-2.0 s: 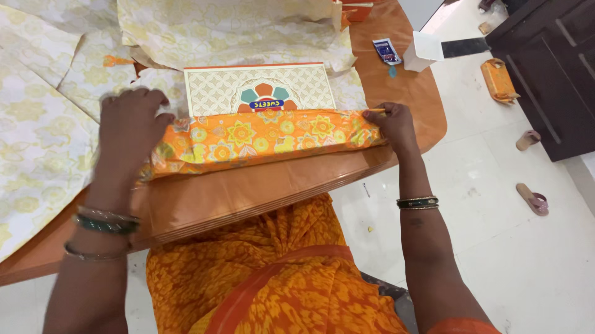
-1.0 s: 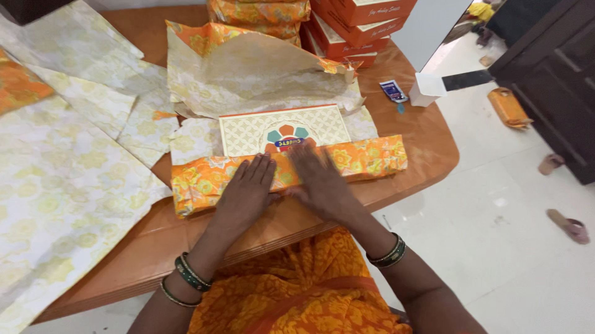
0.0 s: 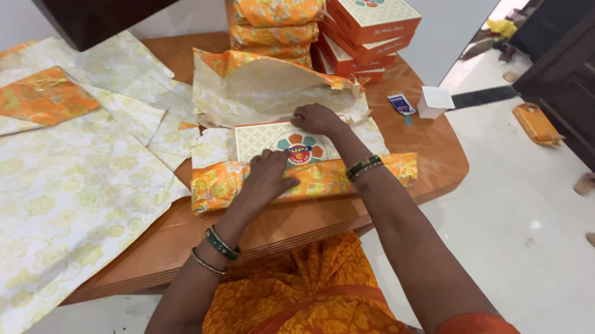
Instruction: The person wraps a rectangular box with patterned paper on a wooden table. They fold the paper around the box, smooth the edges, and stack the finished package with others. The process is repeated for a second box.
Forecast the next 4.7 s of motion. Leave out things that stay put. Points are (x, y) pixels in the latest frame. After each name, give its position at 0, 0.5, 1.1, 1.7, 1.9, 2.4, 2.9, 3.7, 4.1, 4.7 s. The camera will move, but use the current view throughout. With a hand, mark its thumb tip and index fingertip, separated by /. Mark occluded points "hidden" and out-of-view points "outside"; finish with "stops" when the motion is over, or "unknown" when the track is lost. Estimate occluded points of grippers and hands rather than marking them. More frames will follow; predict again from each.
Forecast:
cream and orange sweets box: (293, 147) (296, 184) (295, 190) (289, 179) (281, 183) (291, 157) (291, 157) hidden hidden hidden
orange floral wrapping paper sheet: (297, 172) (287, 178) (277, 168) (278, 154) (277, 165) (290, 186) (288, 165) (279, 164) (282, 162) (287, 159)
left hand: (297, 182)/(288, 152) (297, 228)/(297, 224) (289, 239)/(294, 235) (291, 236)/(298, 230) (296, 221)/(295, 220) (288, 168)/(287, 157) (254, 164)/(249, 154) (261, 228)/(250, 228) (306, 220)/(297, 189) (316, 175)/(315, 146)
right hand: (291, 123)/(295, 118) (291, 168)/(300, 153) (300, 147)/(304, 145) (294, 120)/(301, 114) (300, 123)/(306, 115) (350, 175)/(351, 164) (338, 154)/(346, 150) (333, 144)/(338, 138) (324, 192)/(325, 171) (302, 209)/(303, 182)

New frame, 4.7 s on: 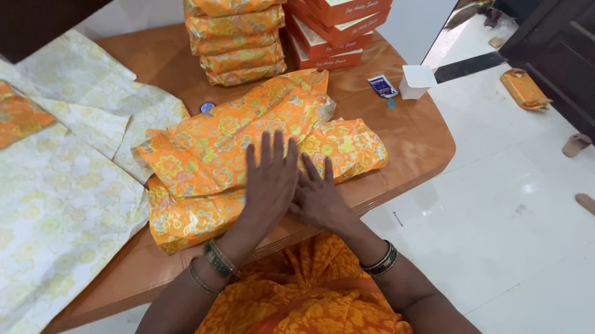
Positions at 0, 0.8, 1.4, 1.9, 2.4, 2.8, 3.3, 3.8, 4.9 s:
orange floral wrapping paper sheet: (260, 156) (265, 148) (268, 153) (264, 173) (258, 180) (254, 179) (259, 192) (252, 189) (259, 189)
left hand: (292, 171)/(287, 140) (261, 143)/(267, 119) (275, 198)/(276, 191) (275, 231)/(276, 222) (295, 232)/(292, 199) (315, 215)/(314, 208) (306, 169)/(309, 153) (293, 167)/(289, 142) (313, 197)/(280, 163)
right hand: (283, 205)/(282, 177) (278, 204)/(275, 171) (285, 203)/(287, 182) (299, 214)/(302, 191) (293, 205)/(292, 180) (302, 198)/(295, 178) (302, 204)/(297, 185) (318, 211)/(310, 197) (285, 147)/(288, 118)

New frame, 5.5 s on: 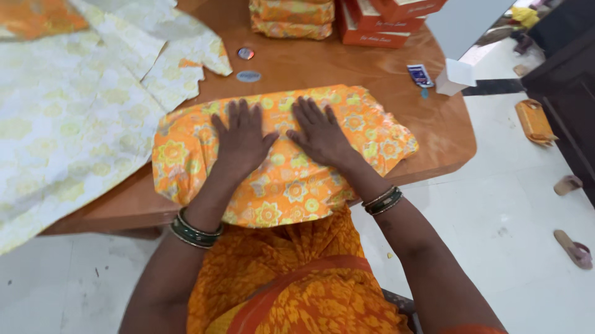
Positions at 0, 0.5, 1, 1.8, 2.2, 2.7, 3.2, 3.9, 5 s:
orange floral wrapping paper sheet: (281, 153) (270, 161) (272, 156) (277, 150) (276, 151) (256, 164) (271, 163) (263, 160) (262, 157)
left hand: (279, 136)/(262, 103) (165, 129)/(162, 142) (155, 135)/(171, 128) (197, 146)/(198, 118) (180, 129)/(194, 113) (148, 220)/(146, 210) (268, 152)/(254, 115) (244, 163)/(220, 134) (284, 168)/(253, 127)
right hand: (291, 134)/(298, 106) (283, 141)/(290, 108) (285, 140)/(291, 108) (292, 136)/(295, 107) (296, 137)/(292, 109) (284, 141)/(292, 109) (281, 148)/(282, 119) (318, 142)/(327, 112) (305, 140)/(313, 104)

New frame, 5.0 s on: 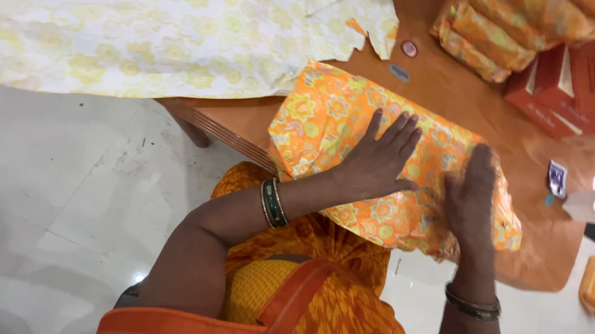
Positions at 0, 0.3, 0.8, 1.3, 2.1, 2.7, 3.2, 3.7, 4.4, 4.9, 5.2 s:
orange floral wrapping paper sheet: (390, 160) (402, 165) (393, 155) (404, 144) (424, 128) (442, 141) (430, 141) (441, 148) (446, 146) (436, 147) (432, 145)
left hand: (409, 184)/(408, 129) (390, 209)/(397, 154) (350, 191)/(368, 160) (345, 156)/(362, 139) (406, 93)/(411, 89) (388, 101)/(386, 94) (361, 120)/(365, 114) (364, 108)/(365, 104) (375, 113)/(379, 106) (366, 102)/(368, 105) (352, 110)/(349, 110)
right hand: (445, 174)/(479, 147) (429, 191)/(453, 161) (449, 232)/(473, 204) (461, 223)/(472, 212) (482, 207)/(505, 193) (535, 193)/(551, 188) (523, 216)/(530, 209) (529, 246)/(572, 209) (560, 239)/outside (527, 198)/(531, 200) (504, 218)/(507, 215)

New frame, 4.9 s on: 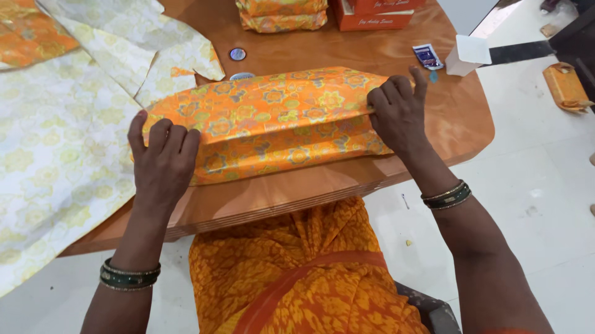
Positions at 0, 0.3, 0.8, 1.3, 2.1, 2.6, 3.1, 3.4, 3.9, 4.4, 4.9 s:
orange floral wrapping paper sheet: (274, 123) (273, 122) (271, 127) (265, 126) (262, 123) (262, 126) (262, 127) (266, 126) (273, 124) stops
left hand: (189, 137)/(191, 139) (186, 151)/(183, 154) (174, 178)/(175, 169) (230, 186)/(225, 151) (258, 175)/(261, 153) (253, 179)/(257, 161) (269, 128)/(252, 110) (292, 138)/(266, 105) (274, 136)/(242, 107) (245, 125)/(205, 99) (271, 116)/(238, 91)
right hand: (374, 100)/(374, 101) (379, 124)/(375, 122) (386, 138)/(380, 134) (387, 141)/(382, 135) (272, 184)/(272, 142) (341, 169)/(356, 138) (357, 164)/(369, 140) (334, 131)/(346, 102) (291, 112)/(309, 80) (313, 110)/(339, 80) (308, 110)/(332, 81)

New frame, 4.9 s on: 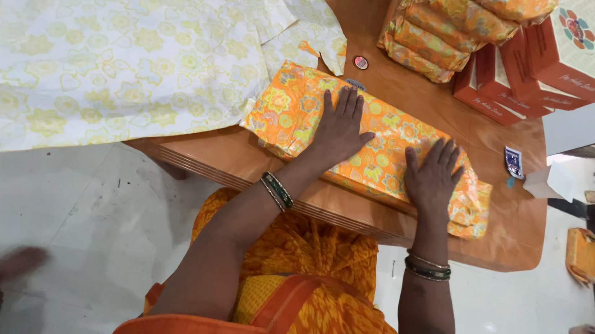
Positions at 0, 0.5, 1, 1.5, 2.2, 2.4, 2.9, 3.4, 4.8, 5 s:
orange floral wrapping paper sheet: (367, 147) (365, 149) (373, 144) (375, 144) (378, 149) (380, 151) (377, 153) (374, 154) (394, 160) (393, 156)
left hand: (372, 136)/(357, 97) (371, 138)/(357, 99) (357, 136)/(345, 95) (357, 136)/(345, 96) (359, 136)/(347, 95) (359, 137)/(348, 96) (363, 126)/(367, 75) (349, 140)/(322, 116) (304, 188)/(338, 176) (301, 185)/(334, 175)
right hand: (407, 150)/(441, 139) (408, 157)/(438, 141) (402, 144)/(438, 130) (418, 159)/(448, 144) (347, 156)/(375, 131) (356, 163)/(392, 141) (358, 166)/(391, 145) (389, 166)/(394, 136) (407, 232)/(424, 201) (398, 242)/(426, 202)

